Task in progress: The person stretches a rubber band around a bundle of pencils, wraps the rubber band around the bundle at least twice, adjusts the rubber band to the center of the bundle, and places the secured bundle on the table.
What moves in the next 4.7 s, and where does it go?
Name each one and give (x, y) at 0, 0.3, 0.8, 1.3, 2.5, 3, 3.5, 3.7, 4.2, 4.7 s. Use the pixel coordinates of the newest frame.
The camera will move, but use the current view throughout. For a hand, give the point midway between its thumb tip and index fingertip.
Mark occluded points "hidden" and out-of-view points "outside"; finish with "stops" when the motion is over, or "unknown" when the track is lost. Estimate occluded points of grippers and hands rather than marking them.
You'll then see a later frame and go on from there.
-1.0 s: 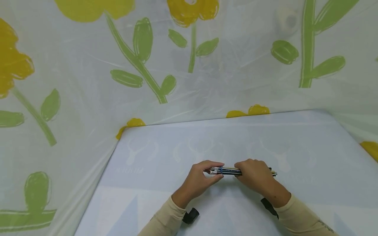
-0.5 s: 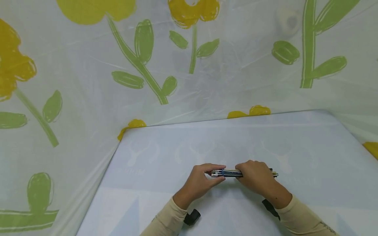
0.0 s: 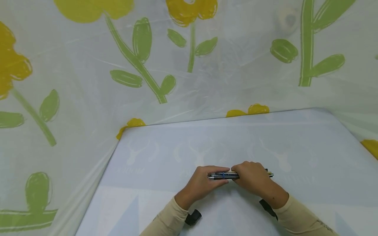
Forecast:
bundle of pencils: (234, 175) (234, 174) (234, 171) (234, 172) (234, 174) (233, 171) stops
blue rubber band: (223, 176) (223, 174) (224, 170) (225, 172) (226, 173) (225, 171) (221, 168) stops
left hand: (229, 177) (227, 173) (224, 172) (226, 174) (226, 173) (220, 167) (216, 164) (215, 163) (218, 166) (220, 170)
right hand: (234, 180) (235, 179) (237, 176) (237, 178) (234, 179) (234, 177) (236, 174) (239, 172) stops

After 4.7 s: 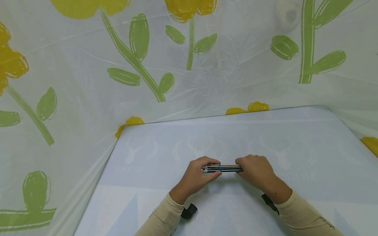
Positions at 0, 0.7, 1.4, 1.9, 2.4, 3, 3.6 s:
blue rubber band: (220, 168) (221, 172) (221, 172) (224, 175) (224, 173) stops
left hand: (220, 169) (223, 173) (222, 174) (225, 177) (223, 174) (214, 171) (211, 174)

